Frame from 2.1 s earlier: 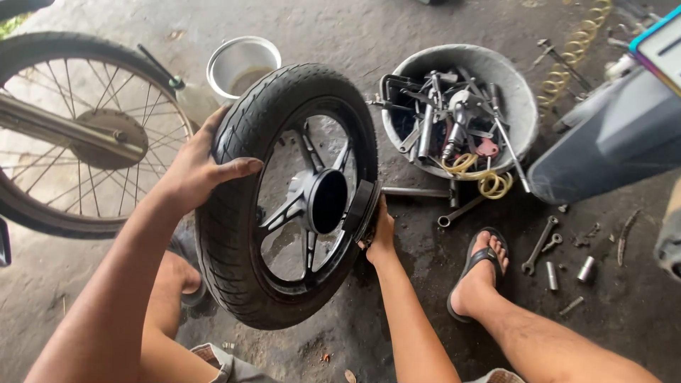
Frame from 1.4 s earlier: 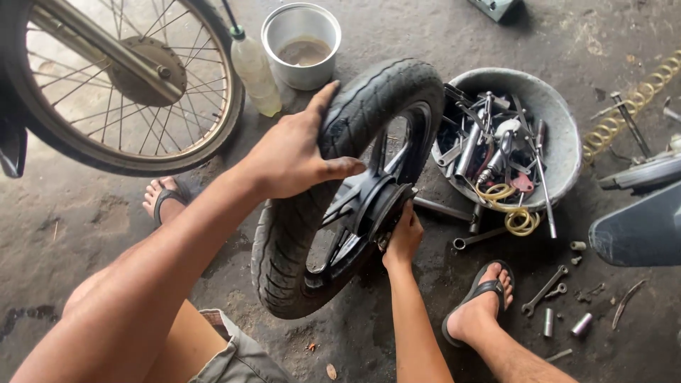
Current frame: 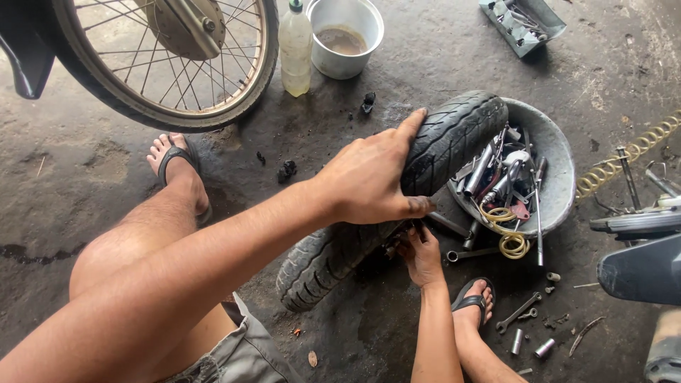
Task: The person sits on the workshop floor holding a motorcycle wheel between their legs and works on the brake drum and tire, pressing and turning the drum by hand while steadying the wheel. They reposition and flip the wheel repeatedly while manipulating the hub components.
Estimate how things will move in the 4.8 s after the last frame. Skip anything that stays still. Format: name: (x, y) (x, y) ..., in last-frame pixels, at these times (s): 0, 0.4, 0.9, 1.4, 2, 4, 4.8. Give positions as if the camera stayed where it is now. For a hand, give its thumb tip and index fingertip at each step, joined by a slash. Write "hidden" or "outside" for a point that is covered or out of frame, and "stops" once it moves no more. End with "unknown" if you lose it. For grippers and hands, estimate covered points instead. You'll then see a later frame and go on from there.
left hand: (428, 207)/(414, 102) (434, 208)/(416, 105) (443, 219)/(421, 112) (441, 222)/(419, 114) (437, 222)/(416, 113) unknown
right hand: (412, 228)/(407, 220) (413, 226)/(407, 220) (419, 226)/(419, 220) (424, 222)/(421, 209) (422, 222)/(421, 208) (423, 236)/(432, 221) (417, 231)/(405, 228)

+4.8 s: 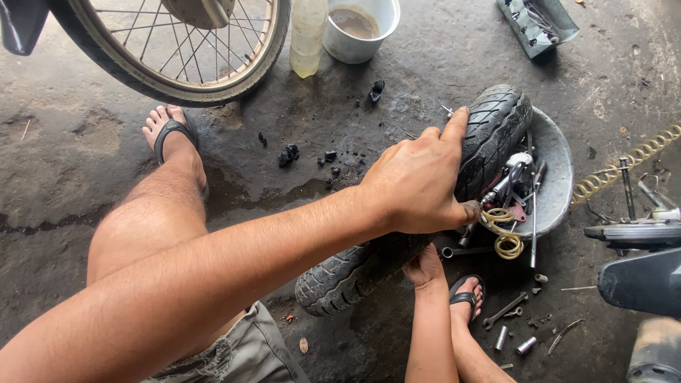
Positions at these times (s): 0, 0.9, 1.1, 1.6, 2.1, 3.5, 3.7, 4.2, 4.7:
black alloy motorcycle wheel with tire: (413, 204) (410, 194) (409, 190) (406, 188) (404, 188) (405, 191) (401, 191) (397, 190) (403, 203)
round drum brake plate with shoes: hidden (404, 223) (404, 222) (405, 221) (402, 222) (406, 218) (406, 217) (427, 227) (481, 240)
left hand: (474, 214)/(451, 102) (448, 193)/(463, 91) (437, 186)/(463, 88) (427, 177)/(454, 80) (424, 176)/(450, 80) (431, 178)/(453, 81) (432, 177)/(451, 81) (431, 169)/(442, 76) (439, 178)/(449, 88)
right hand: (419, 229)/(408, 224) (375, 249)/(431, 206) (375, 241)/(430, 205) (373, 240)/(430, 205) (369, 243)/(428, 204) (369, 237)/(441, 200) (373, 231)/(446, 199) (415, 249)/(447, 222) (480, 281)/(483, 230)

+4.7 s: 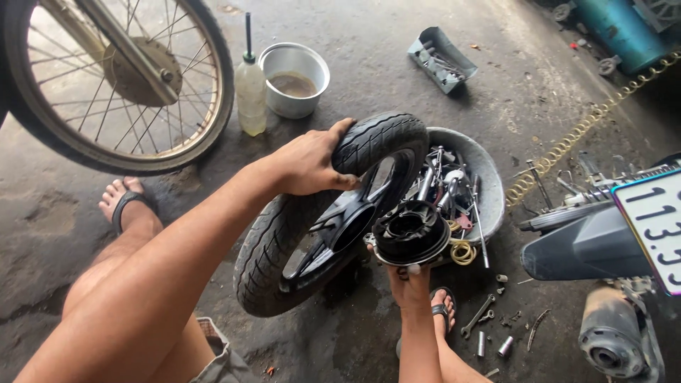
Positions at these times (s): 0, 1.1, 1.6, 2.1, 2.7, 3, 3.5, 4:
round drum brake plate with shoes: (410, 234) (420, 232) (418, 230) (421, 239) (428, 263) (428, 264) (413, 243) (369, 243)
right hand: (415, 268)/(412, 226) (419, 270)/(419, 225) (407, 261)/(417, 230) (429, 279)/(422, 224) (430, 272)/(418, 226) (421, 260)/(413, 221) (414, 259)/(408, 228) (353, 258)/(378, 226)

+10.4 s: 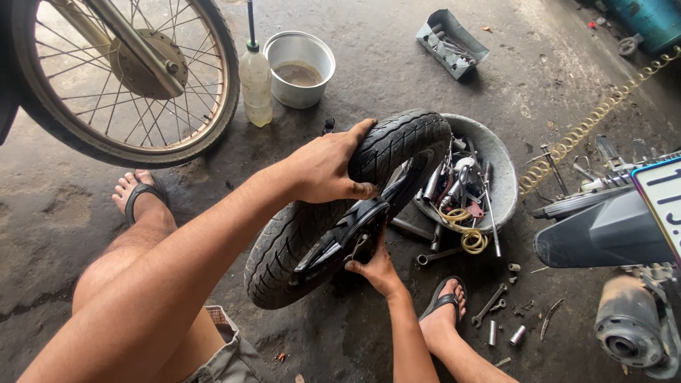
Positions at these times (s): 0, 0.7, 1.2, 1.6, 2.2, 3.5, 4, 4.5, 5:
black alloy motorcycle wheel with tire: (347, 209) (353, 211) (353, 199) (361, 198) stops
round drum brake plate with shoes: (367, 231) (370, 231) (352, 219) (356, 222) stops
left hand: (371, 195)/(368, 116) (372, 194)/(371, 115) (331, 178)/(335, 103) (341, 165)/(338, 103) (345, 166)/(344, 104) (348, 168)/(344, 104) stops
right hand: (345, 263)/(379, 216) (343, 262)/(379, 219) (322, 262)/(371, 221) (331, 252)/(380, 224) (332, 249)/(382, 224) (334, 250)/(381, 224) (333, 251)/(380, 222) (330, 259)/(375, 222) (333, 247)/(378, 222)

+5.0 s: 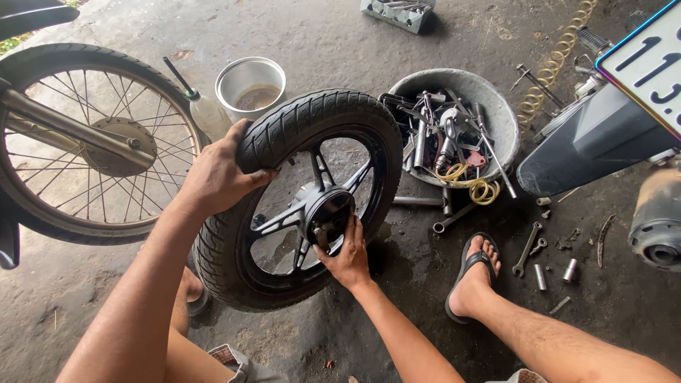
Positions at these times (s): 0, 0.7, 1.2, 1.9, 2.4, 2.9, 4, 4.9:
black alloy motorcycle wheel with tire: (299, 200) (299, 202) (297, 203) (296, 202) (293, 205) (292, 206) (297, 206) (313, 206)
round drum brake plate with shoes: (331, 216) (330, 218) (330, 218) (328, 217) (327, 218) (328, 221) (331, 222) (356, 225)
left hand: (273, 176)/(244, 119) (270, 177)/(240, 122) (268, 177)/(240, 121) (266, 178)/(242, 123) (267, 180)/(238, 122) (266, 181)/(239, 124) (273, 184)/(245, 126) (277, 180)/(266, 134)
right hand: (313, 249)/(354, 210) (322, 247)/(355, 207) (314, 254)/(354, 207) (311, 256)/(351, 209) (308, 257)/(350, 208) (309, 258)/(350, 202) (311, 255)/(354, 202) (339, 245)/(361, 212)

